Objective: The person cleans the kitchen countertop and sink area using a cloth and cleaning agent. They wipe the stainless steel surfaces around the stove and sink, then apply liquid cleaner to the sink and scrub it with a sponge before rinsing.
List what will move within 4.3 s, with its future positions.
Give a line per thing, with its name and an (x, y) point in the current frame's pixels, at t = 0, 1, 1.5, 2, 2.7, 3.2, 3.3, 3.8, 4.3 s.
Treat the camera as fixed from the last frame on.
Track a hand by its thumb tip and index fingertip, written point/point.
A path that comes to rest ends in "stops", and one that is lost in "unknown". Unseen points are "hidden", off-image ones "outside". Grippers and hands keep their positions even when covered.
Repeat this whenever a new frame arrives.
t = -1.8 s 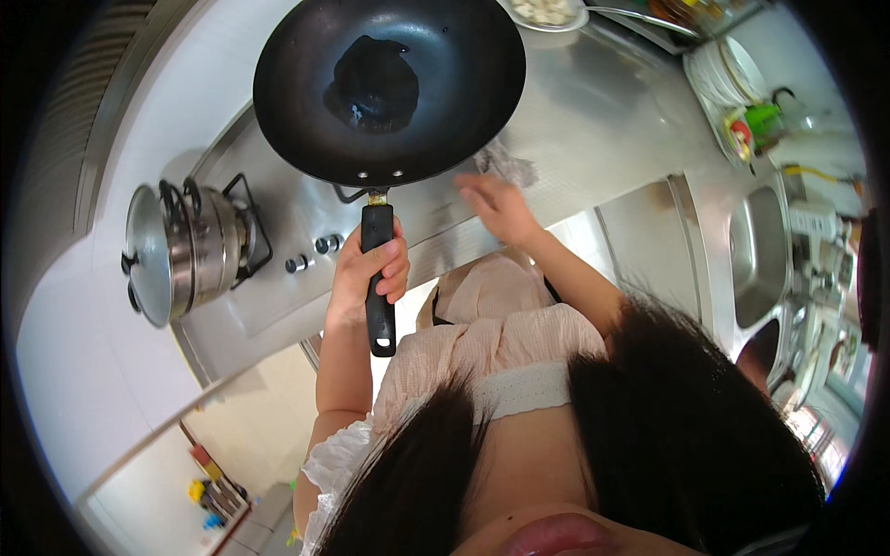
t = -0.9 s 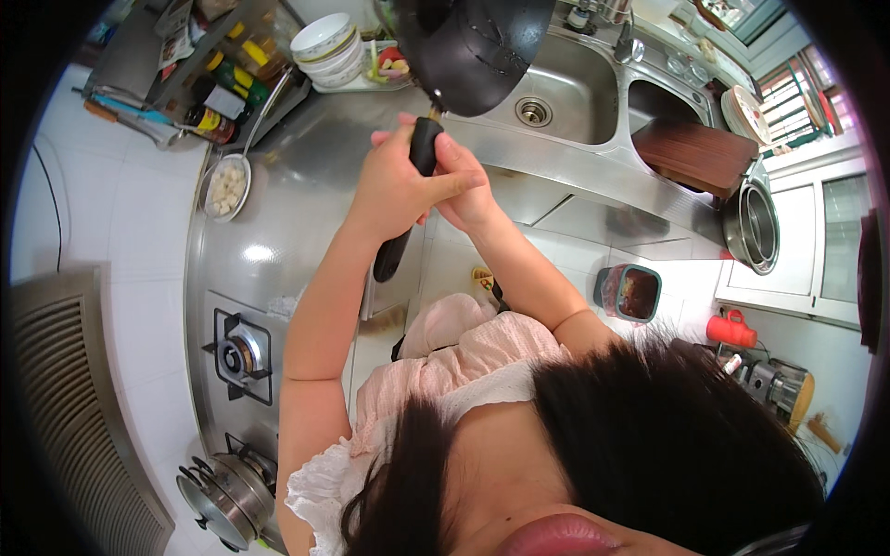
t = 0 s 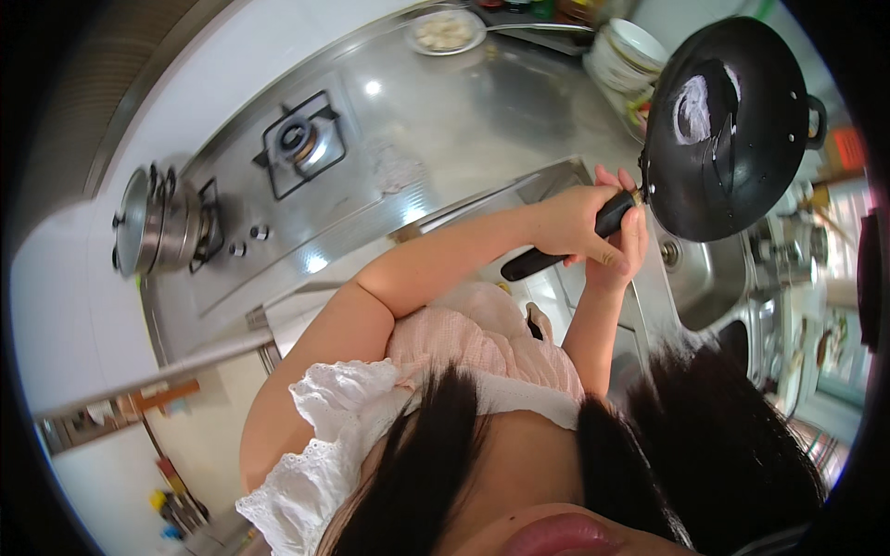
black wok with long handle: (723, 129) (210, 136) (209, 129) (228, 151) (229, 156) (232, 155) (233, 154) (231, 144) (236, 140)
gray cleaning cloth: (398, 170) (386, 153) (367, 117) (349, 120) (318, 116) (300, 113) (295, 109) (341, 92) (349, 96)
left hand: (619, 269)/(619, 225) (215, 241)/(230, 223) (202, 238)/(215, 224) (218, 259)/(229, 247) (221, 248)/(233, 242) (223, 245)/(237, 243) (224, 244)/(237, 243) (222, 232)/(234, 229) (223, 227)/(238, 225)
right hand: (637, 207)/(617, 171) (375, 167)/(383, 141) (376, 119)/(371, 110) (358, 120)/(346, 110) (270, 105)/(265, 103) (291, 125)/(284, 125) (304, 115)/(297, 115) (351, 96)/(343, 94) (282, 113)/(277, 113)

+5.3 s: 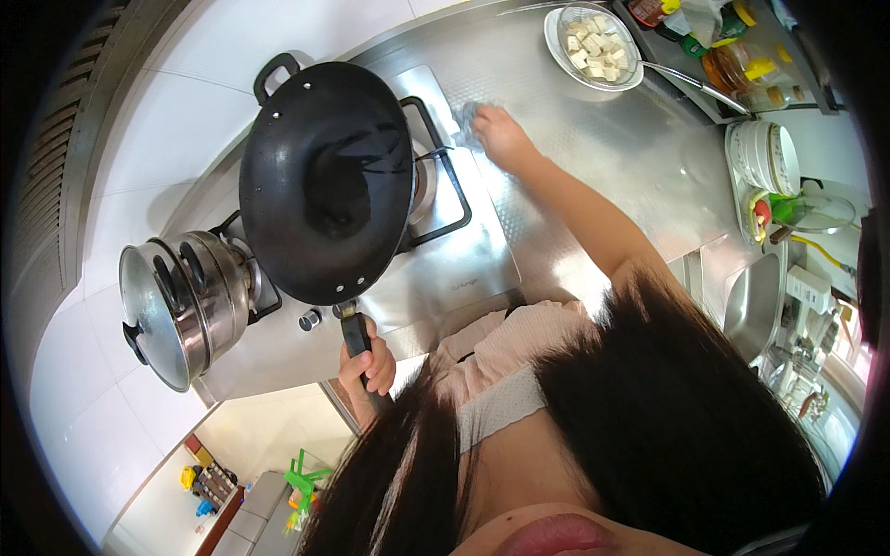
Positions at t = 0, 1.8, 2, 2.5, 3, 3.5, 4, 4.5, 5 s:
black wok with long handle: (327, 183) (351, 177) (352, 174) (350, 192) (353, 183) (349, 190) stops
gray cleaning cloth: (473, 121) (487, 136) (527, 181) (545, 212) (524, 228) (543, 190) (720, 266) (508, 280) (594, 242)
left hand: (364, 353)/(370, 331) (386, 325)/(389, 311) (385, 322)/(388, 310) (383, 329)/(391, 315) (377, 321)/(389, 310) (342, 338)/(388, 312) (385, 332)/(414, 322) (363, 348)/(385, 337) (363, 357)/(381, 349)
right hand: (480, 132)/(478, 129) (484, 159)/(478, 140) (530, 205)/(519, 182) (554, 227)/(546, 204) (526, 261)/(519, 238) (554, 216)/(546, 189) (731, 264)/(736, 258) (511, 308)/(498, 292) (593, 257)/(591, 237)

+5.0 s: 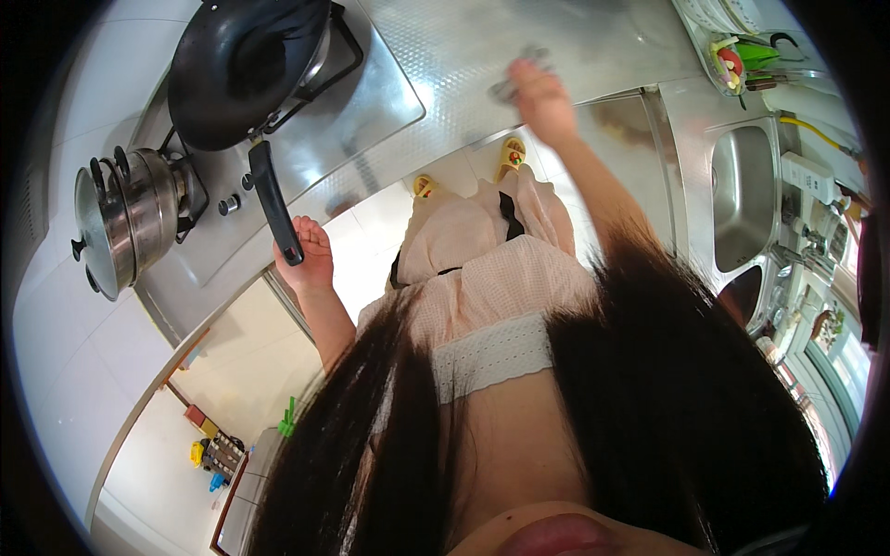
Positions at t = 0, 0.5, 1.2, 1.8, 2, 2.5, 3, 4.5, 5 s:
gray cleaning cloth: (520, 76) (456, 110) (380, 161) (589, 29) (660, 64) (681, 125) (711, 109) (692, 190) (695, 214)
left hand: (279, 234)/(296, 222) (282, 259)/(298, 250) (299, 240)/(314, 234) (393, 143)/(409, 146) (440, 106)/(453, 109) (517, 67)/(523, 77) (542, 43)/(545, 56) (660, 91)/(655, 100) (639, 95)/(634, 98)
right hand: (523, 94)/(515, 70) (680, 80)/(687, 75) (393, 182)/(372, 171) (577, 44)/(583, 24) (647, 65)/(659, 53) (664, 120)/(681, 112) (699, 100)/(711, 96) (687, 193)/(697, 189) (691, 209)/(700, 210)

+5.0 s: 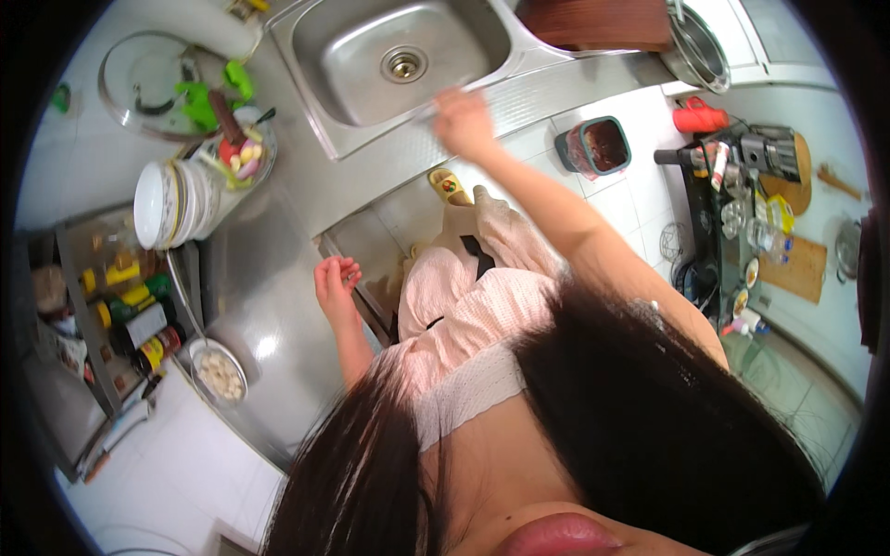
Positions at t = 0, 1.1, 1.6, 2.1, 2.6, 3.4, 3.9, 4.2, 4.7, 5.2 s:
gray cleaning cloth: (445, 111) (546, 73) (585, 82) (636, 86) (621, 53) (556, 52) (611, 30) outside outside outside
brown wooden cutting board: (598, 19) (598, 19) (612, 9) (595, 8) outside outside stops
left hand: (331, 261)/(337, 257) (477, 65)/(468, 45) (668, 22)/(677, 3) (671, 10)/outside outside outside outside outside outside outside
right hand: (440, 120)/(439, 102) (539, 91)/(543, 69) (578, 98)/(582, 74) (625, 98)/(634, 78) (610, 61)/(616, 50) (566, 51)/(560, 51) (607, 30)/(613, 17) (585, 0)/outside outside outside

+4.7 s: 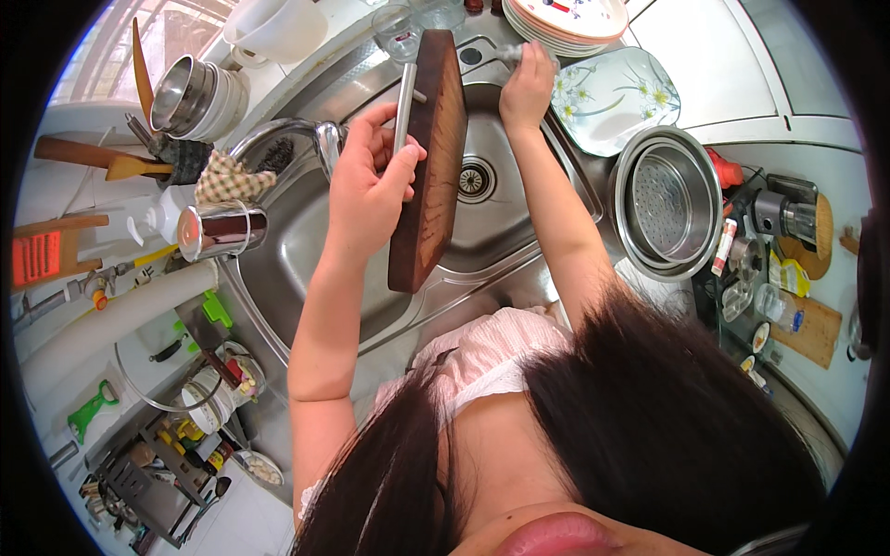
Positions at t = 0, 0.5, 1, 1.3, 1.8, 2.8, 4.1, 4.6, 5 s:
gray cleaning cloth: (526, 58) (506, 56) (498, 57) (477, 58) (386, 118) (436, 270) (555, 254) (557, 267) (518, 291)
brown wooden cutting board: (428, 161) (429, 169) (272, 215) (235, 338) (268, 390) (259, 382) (337, 232) (447, 160) (503, 183)
left hand: (413, 145)/(404, 112) (418, 131)/(418, 127) (131, 376)/(119, 331) (163, 495)/(153, 480) (203, 494)/(194, 487) (199, 466)/(189, 455) (149, 76)/(192, 74) (465, 18)/(459, 35) (541, 76)/(527, 85)
right hand: (517, 62)/(523, 45) (490, 65)/(494, 44) (477, 64)/(480, 43) (452, 71)/(455, 51) (374, 146)/(366, 124) (439, 296)/(426, 292) (589, 245)/(572, 232) (592, 262)/(574, 250) (552, 279)/(528, 274)

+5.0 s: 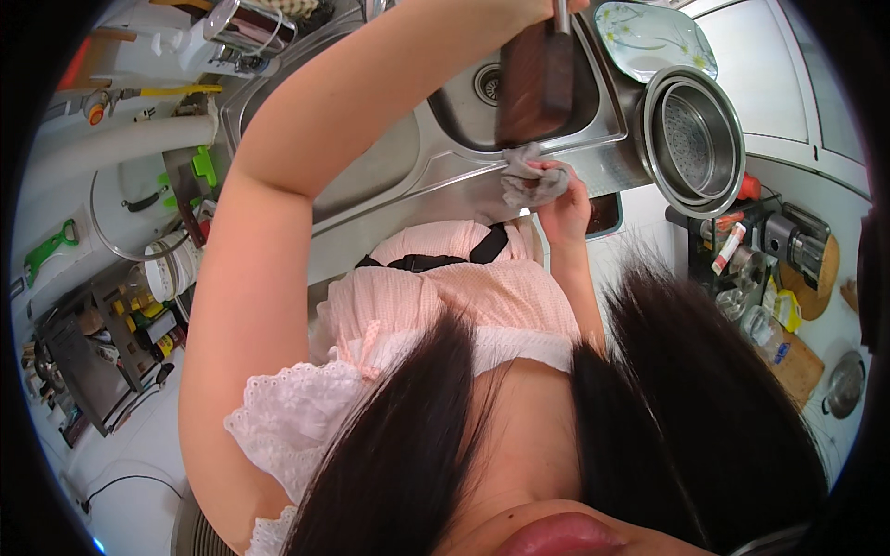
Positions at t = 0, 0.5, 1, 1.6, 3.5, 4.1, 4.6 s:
gray cleaning cloth: (531, 178) (483, 148) (442, 126) (404, 168) (410, 103) (330, 93) (238, 113)
brown wooden cutting board: (537, 76) (566, 56) (566, 85) (569, 72) stops
white pump soap bottle: (195, 53) (195, 53) (195, 53) (195, 53) (174, 70) (226, 174) (256, 205)
left hand: outside (657, 31)/(612, 10) (696, 109)/(654, 70) (372, 142)/(380, 121) (263, 33)/(227, 67) (296, 177)/(267, 178) (311, 206)/(279, 201)
right hand: (569, 175)/(546, 163) (462, 175)/(461, 149) (434, 169)/(430, 140) (400, 159)/(394, 147) (417, 79)/(407, 80) (331, 74)/(326, 75) (241, 127)/(231, 116)

